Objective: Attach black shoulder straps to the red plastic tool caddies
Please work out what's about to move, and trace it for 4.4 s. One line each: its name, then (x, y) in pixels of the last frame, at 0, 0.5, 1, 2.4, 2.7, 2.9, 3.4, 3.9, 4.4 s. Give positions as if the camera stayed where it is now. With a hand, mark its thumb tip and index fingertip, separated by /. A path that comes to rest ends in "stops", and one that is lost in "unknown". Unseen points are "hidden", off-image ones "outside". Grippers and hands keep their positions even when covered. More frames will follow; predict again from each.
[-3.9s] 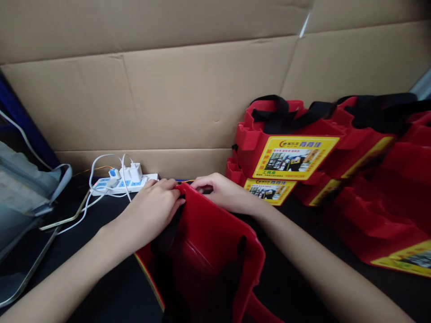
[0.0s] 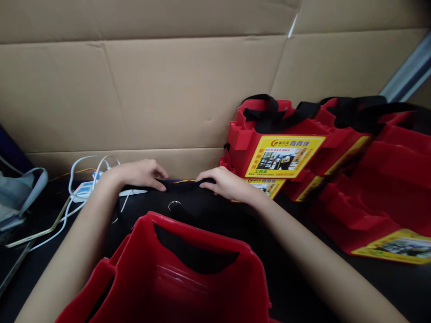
red plastic tool caddy with yellow label: (185, 282) (185, 282) (185, 282) (185, 282) (214, 300) (219, 292) (204, 292) (211, 299) (204, 273)
black shoulder strap with metal rings: (182, 187) (169, 182) (197, 178) (209, 261) (218, 260) (225, 258) (194, 315) (159, 217) (158, 191)
left hand: (172, 188)/(173, 184) (182, 174)/(172, 183) (203, 191)/(199, 187) (200, 232)/(198, 230) unknown
right hand: (199, 187)/(195, 187) (191, 213)/(181, 211) (203, 167)/(199, 167) (205, 181)/(194, 176) (225, 246)/(191, 216) (220, 227)/(192, 222) (221, 223)/(199, 231) (223, 228)/(206, 238) (218, 203)/(201, 214)

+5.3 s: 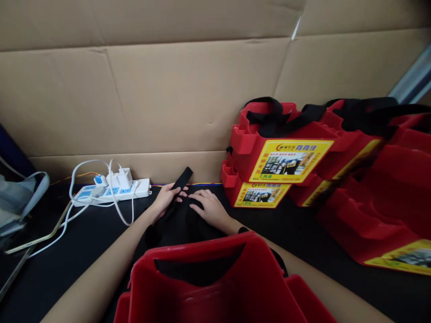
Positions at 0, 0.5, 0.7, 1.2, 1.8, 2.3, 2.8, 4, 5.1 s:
black shoulder strap with metal rings: (178, 190) (195, 190) (192, 193) (199, 167) (207, 176) (208, 187) (204, 185) (201, 186) (198, 189)
left hand: (182, 182)/(185, 187) (191, 191)/(194, 193) (187, 191)/(190, 186) (188, 145)/(192, 158) (208, 174)/(212, 158) (208, 177)/(209, 184) (204, 180)/(204, 188) (203, 184)/(196, 174) (202, 187)/(192, 182)
right hand: (193, 204)/(188, 196) (201, 191)/(198, 185) (201, 191)/(198, 181) (212, 158)/(201, 139) (213, 168)/(219, 168) (215, 166)/(212, 174) (216, 168)/(209, 178) (214, 174)/(214, 172) (206, 175)/(203, 183)

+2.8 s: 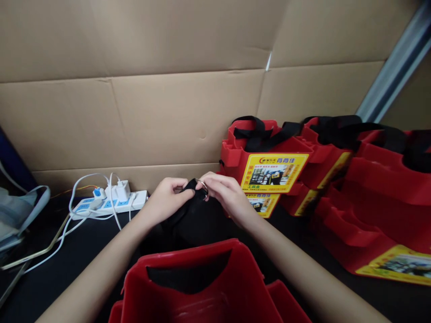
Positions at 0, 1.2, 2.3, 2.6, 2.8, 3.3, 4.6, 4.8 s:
black shoulder strap with metal rings: (193, 196) (192, 197) (189, 199) (189, 200) (193, 197) (188, 195) (180, 196) (181, 197)
left hand: (195, 191)/(195, 198) (194, 195)/(188, 186) (193, 198)/(185, 193) (194, 196)/(185, 193) (191, 201)/(191, 194) (193, 179)/(196, 183) (164, 153)/(161, 159) (186, 175)/(184, 180)
right hand: (204, 180)/(199, 190) (204, 185)/(205, 184) (198, 186)/(195, 194) (195, 193)/(192, 200) (195, 194)/(196, 196) (188, 214)/(192, 208) (199, 206)/(198, 202) (197, 193)/(194, 189)

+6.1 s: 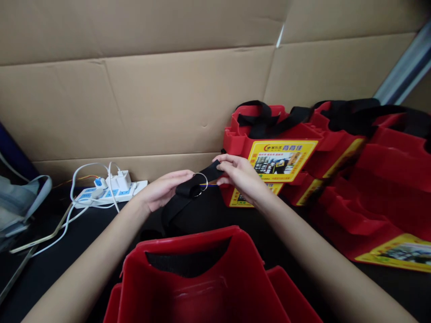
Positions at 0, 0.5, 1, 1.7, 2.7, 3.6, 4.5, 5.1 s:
black shoulder strap with metal rings: (191, 188) (169, 184) (168, 195) (175, 188) (184, 191) (188, 187) (190, 188) (183, 179)
left hand: (194, 177)/(199, 178) (173, 174)/(174, 180) (179, 179)/(173, 179) (179, 164)/(175, 166) (192, 181)/(194, 182) (196, 188)/(193, 182) (188, 178)/(186, 182) unknown
right hand: (214, 167)/(212, 162) (203, 181)/(199, 176) (197, 194)/(196, 194) (200, 191)/(189, 174) (194, 183)/(194, 184) (192, 188)/(202, 188) (190, 193)/(194, 182) (190, 194)/(193, 187)

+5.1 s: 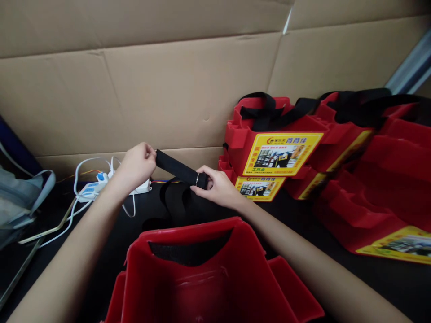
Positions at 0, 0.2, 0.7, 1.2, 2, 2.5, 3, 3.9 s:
red plastic tool caddy with yellow label: (198, 275) (198, 275) (198, 275) (198, 275) (198, 275) (201, 282) (207, 285) (201, 292)
black shoulder strap with metal rings: (185, 172) (182, 172) (198, 186) (193, 183) (206, 172) hidden (200, 229) (198, 238)
right hand: (192, 187)/(195, 181) (193, 186)/(197, 180) (187, 198)/(191, 187) (194, 185)/(196, 187) (203, 162)/(194, 156) (234, 215)/(218, 207) (235, 219)/(202, 199) (232, 206)/(206, 196)

